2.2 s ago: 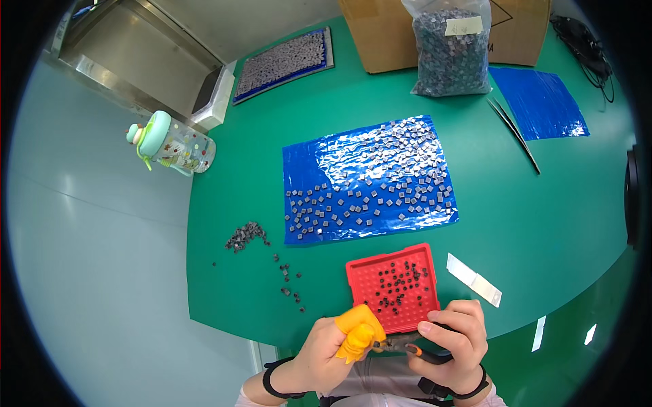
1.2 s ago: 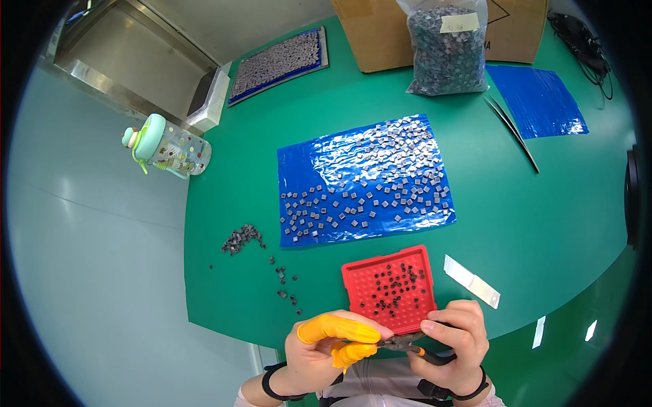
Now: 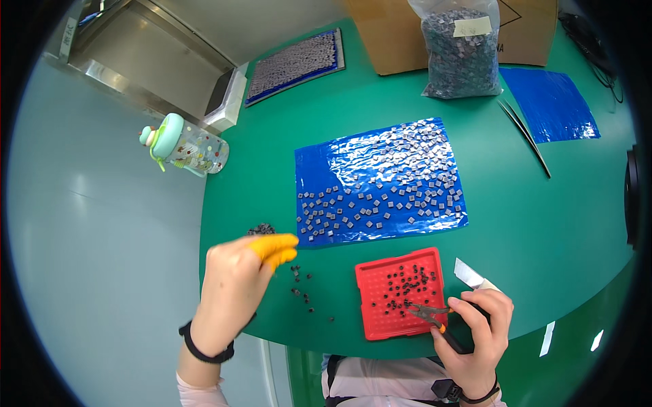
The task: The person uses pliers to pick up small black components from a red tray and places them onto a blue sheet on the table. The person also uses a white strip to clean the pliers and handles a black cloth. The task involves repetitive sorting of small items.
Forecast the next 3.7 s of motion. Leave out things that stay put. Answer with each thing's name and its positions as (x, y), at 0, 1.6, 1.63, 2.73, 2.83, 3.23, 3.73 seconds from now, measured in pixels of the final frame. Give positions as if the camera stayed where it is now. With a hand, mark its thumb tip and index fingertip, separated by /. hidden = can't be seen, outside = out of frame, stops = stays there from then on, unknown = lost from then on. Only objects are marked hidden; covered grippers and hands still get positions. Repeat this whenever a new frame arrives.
black and orange pliers: (438, 318) (438, 316) (438, 316) (408, 355) (410, 355) (413, 364) (417, 357)
left hand: (282, 255)/(290, 238) (270, 249)/(269, 240) (270, 249)/(268, 241) (369, 354)/(362, 327) (372, 356)/(367, 330) (368, 369)/(381, 346) (374, 360)/(377, 342)
right hand: (440, 333)/(454, 305) (442, 331)/(455, 305) (442, 331)/(455, 305) (409, 361)/(417, 339) (410, 361)/(418, 340) (409, 366)/(417, 348) (414, 361)/(427, 341)

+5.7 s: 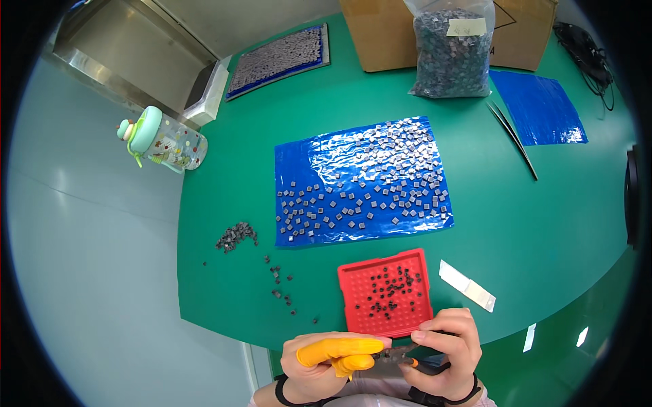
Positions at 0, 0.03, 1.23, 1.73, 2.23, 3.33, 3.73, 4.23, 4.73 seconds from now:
black and orange pliers: (409, 355) (409, 355) (422, 318) (422, 318) (422, 317) (425, 314) (416, 342) (400, 349) (404, 355)
small dark square component: (376, 356) (375, 356) hidden (287, 182) hidden hidden hidden hidden hidden
left hand: (375, 353)/(375, 338) (376, 354)/(375, 336) (268, 265)/(278, 247) (271, 188)/(279, 177) (260, 191)/(271, 176) (246, 246)/(245, 235) (330, 339)/(321, 321) (356, 356)/(346, 332) (367, 358)/(365, 337)
right hand: (401, 361)/(418, 337) (402, 360)/(418, 336) (428, 334)/(437, 306) (428, 332)/(440, 306) (428, 330)/(439, 304) (431, 329)/(440, 304) (414, 352)/(426, 325) (399, 360)/(406, 335) (403, 360)/(410, 341)

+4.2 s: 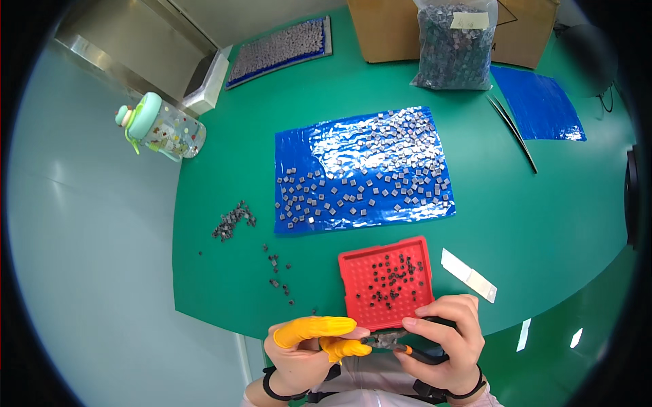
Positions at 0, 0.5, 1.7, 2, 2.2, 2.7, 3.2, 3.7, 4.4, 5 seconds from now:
black and orange pliers: (401, 341) (405, 347) (412, 344) (412, 343) (414, 341) (412, 339) (416, 338) (411, 339) (416, 340) (423, 310)
small dark square component: (365, 341) (370, 346) (377, 341) (379, 339) (379, 338) (379, 337) (379, 337) (379, 337) (384, 339) hidden
left hand: (357, 348)/(347, 323) (367, 350)/(366, 328) (372, 333)/(369, 329) (374, 337)/(369, 320) (379, 346)/(375, 328) (374, 337)/(374, 320) (380, 343)/(377, 322) (376, 335)/(373, 326) (383, 331)/(375, 325) (274, 254)/(274, 241)
right hand: (399, 352)/(408, 325) (403, 353)/(411, 332) (405, 352)/(417, 328) (405, 351)/(417, 325) (406, 350)/(419, 324) (409, 348)/(419, 323) (409, 348)/(421, 323) (409, 348)/(420, 325) (407, 349)/(422, 323) (427, 326)/(438, 297)

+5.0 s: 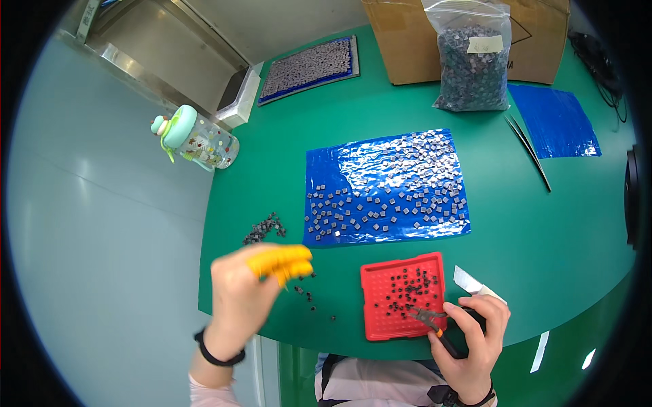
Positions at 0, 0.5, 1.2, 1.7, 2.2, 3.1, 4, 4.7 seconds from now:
black and orange pliers: (435, 323) (436, 323) (435, 322) (437, 321) (437, 322) (413, 349) (416, 353) hidden
left hand: (298, 264)/(299, 252) (302, 189)/(298, 178) (266, 221)/(277, 208) (266, 266)/(274, 252) (278, 286)/(278, 274) (373, 349)/(372, 334) (376, 341)/(385, 333) (384, 347)/(375, 335)
right hand: (438, 338)/(449, 310) (439, 338)/(451, 313) (439, 338)/(451, 310) (442, 337)/(452, 310) (442, 338)/(452, 311) (409, 361)/(418, 332) (415, 361)/(423, 337) unknown

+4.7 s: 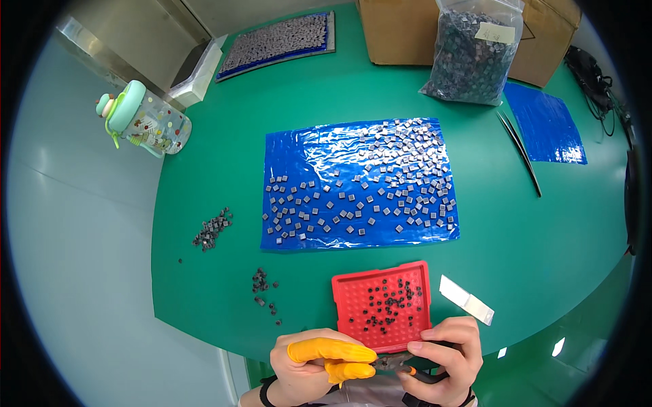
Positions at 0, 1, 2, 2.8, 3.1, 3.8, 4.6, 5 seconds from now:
black and orange pliers: hidden (412, 363) (411, 333) (406, 331) (402, 341) (392, 361) (401, 359) (403, 363)
small dark square component: hidden (373, 362) (266, 201) hidden hidden hidden hidden hidden
small dark square component: hidden hidden hidden hidden (260, 274) (351, 356) (363, 361) (369, 364)
left hand: (364, 363)/(354, 350) (370, 359)/(370, 343) (253, 207)/(253, 193) (236, 254)/(248, 239) (238, 272)/(247, 262) (347, 364)/(343, 340) (338, 368)/(346, 350) (356, 363)/(361, 345)

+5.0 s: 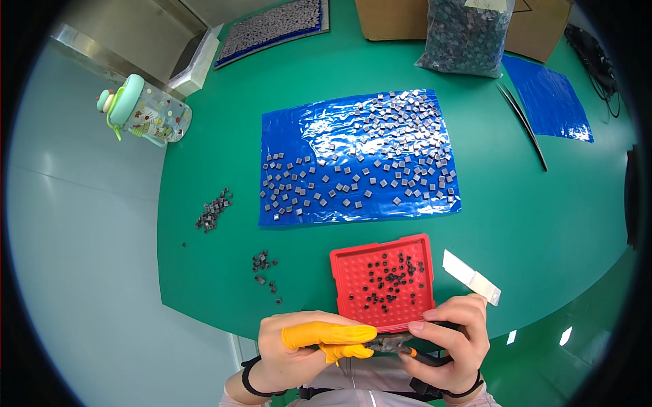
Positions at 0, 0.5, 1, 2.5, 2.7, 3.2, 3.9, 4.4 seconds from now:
left hand: (356, 344)/(361, 324) (355, 351)/(363, 341) (362, 355)/(368, 336) (251, 279)/(248, 262) (247, 270)/(246, 253) (242, 279)/(238, 269) (344, 350)/(337, 332) (344, 348)/(336, 333)

